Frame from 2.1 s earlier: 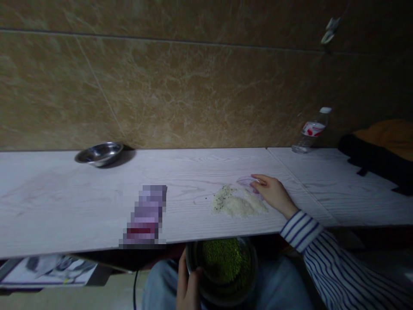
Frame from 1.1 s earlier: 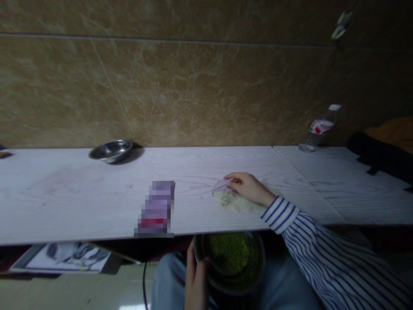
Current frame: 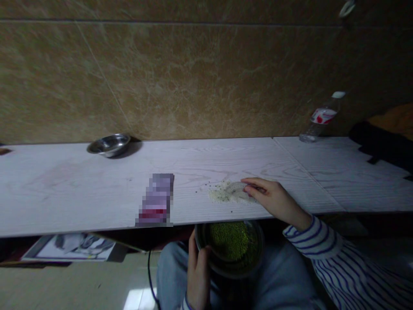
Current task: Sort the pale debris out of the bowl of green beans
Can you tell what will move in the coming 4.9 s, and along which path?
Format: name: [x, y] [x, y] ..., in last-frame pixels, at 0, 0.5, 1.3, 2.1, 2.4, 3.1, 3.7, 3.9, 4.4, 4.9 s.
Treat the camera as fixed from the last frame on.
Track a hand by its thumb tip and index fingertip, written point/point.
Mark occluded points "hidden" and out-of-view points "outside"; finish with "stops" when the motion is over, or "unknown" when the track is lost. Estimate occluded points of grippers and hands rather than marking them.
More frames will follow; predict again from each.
clear plastic protractor: [238, 190] [244, 197] [242, 204] [237, 198] [247, 193] [243, 199] [241, 200] stops
right hand: [246, 188]/[238, 183] [251, 194]/[243, 189] [250, 202]/[241, 196] [246, 196]/[237, 190] [255, 192]/[247, 186] [252, 198]/[244, 192] [250, 198]/[242, 192] [250, 199]/[241, 193] [246, 198]/[236, 192] [248, 196]/[239, 190]

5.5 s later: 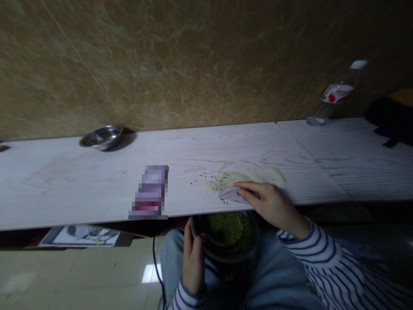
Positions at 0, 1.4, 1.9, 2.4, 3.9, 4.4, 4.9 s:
clear plastic protractor: [232, 194] [208, 161] [199, 167] [193, 176] [191, 206] [241, 182] [244, 187]
steel bowl of green beans: [225, 232] [213, 234] [213, 234] [208, 232] [196, 236] [206, 242] [219, 242]
left hand: [198, 230]/[193, 215] [186, 235]/[183, 219] [186, 235]/[183, 220] [180, 234]/[178, 218] [167, 242]/[168, 222] [174, 241]/[180, 225] [189, 237]/[191, 224]
right hand: [240, 190]/[231, 186] [210, 159]/[210, 156] [199, 166]/[201, 162] [195, 174]/[195, 171] [197, 200]/[194, 200] [247, 181]/[247, 179] [251, 186]/[246, 182]

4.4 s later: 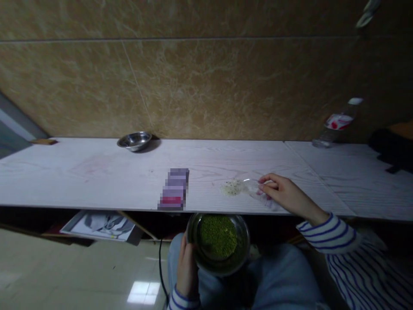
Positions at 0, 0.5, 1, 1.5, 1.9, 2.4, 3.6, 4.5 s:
clear plastic protractor: [254, 189] [256, 193] [232, 193] [248, 185] [255, 175] [245, 179] [250, 196] [254, 196]
steel bowl of green beans: [218, 242] [229, 244] [230, 246] [234, 245] stops
left hand: [190, 237]/[194, 224] [202, 236]/[204, 225] [201, 237]/[201, 227] [207, 235]/[207, 225] stops
right hand: [260, 188]/[259, 186] [263, 192]/[258, 190] [238, 193]/[231, 188] [256, 184]/[249, 180] [261, 173]/[256, 169] [250, 176]/[245, 173] [257, 193]/[250, 190] [260, 194]/[253, 191]

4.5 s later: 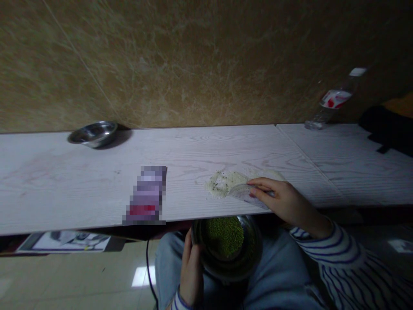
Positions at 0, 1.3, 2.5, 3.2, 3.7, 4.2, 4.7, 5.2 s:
clear plastic protractor: [244, 193] [244, 195] [237, 198] [241, 199] [241, 203] [242, 199] [238, 201] [236, 198]
right hand: [251, 190]/[243, 186] [250, 193]/[243, 188] [244, 194]/[237, 189] [250, 196]/[243, 191] [252, 199]/[243, 195] [251, 196]/[243, 192] [246, 198]/[238, 194] [244, 195]/[236, 190]

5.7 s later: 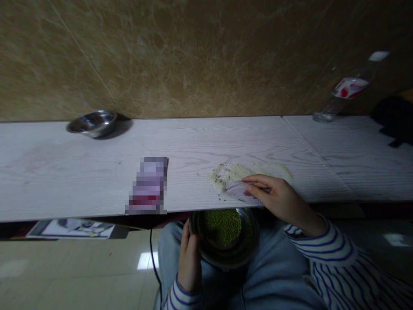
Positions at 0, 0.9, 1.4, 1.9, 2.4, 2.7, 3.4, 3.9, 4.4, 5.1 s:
clear plastic protractor: [237, 189] [250, 182] [245, 186] [241, 188] [242, 189] [242, 189] [241, 189] [238, 191] [237, 190] [227, 193]
right hand: [246, 187]/[238, 182] [258, 178]/[251, 173] [252, 181]/[244, 176] [250, 184]/[242, 180] [251, 187]/[244, 182] [251, 186]/[243, 180] [250, 186]/[242, 181] [247, 187]/[239, 182] [246, 186]/[238, 182] [238, 190]/[228, 188]

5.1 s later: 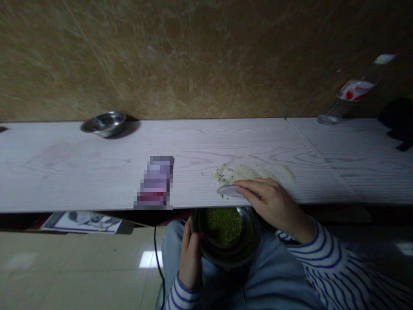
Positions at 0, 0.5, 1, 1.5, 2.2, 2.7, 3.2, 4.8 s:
clear plastic protractor: [230, 191] [227, 203] [251, 189] [284, 170] [273, 169] [260, 163] [240, 165] [250, 175]
right hand: [241, 189]/[231, 187] [239, 204]/[228, 201] [261, 192]/[256, 182] [291, 171]/[289, 162] [284, 168]/[276, 162] [268, 163]/[260, 157] [251, 163]/[242, 159] [264, 178]/[256, 168]

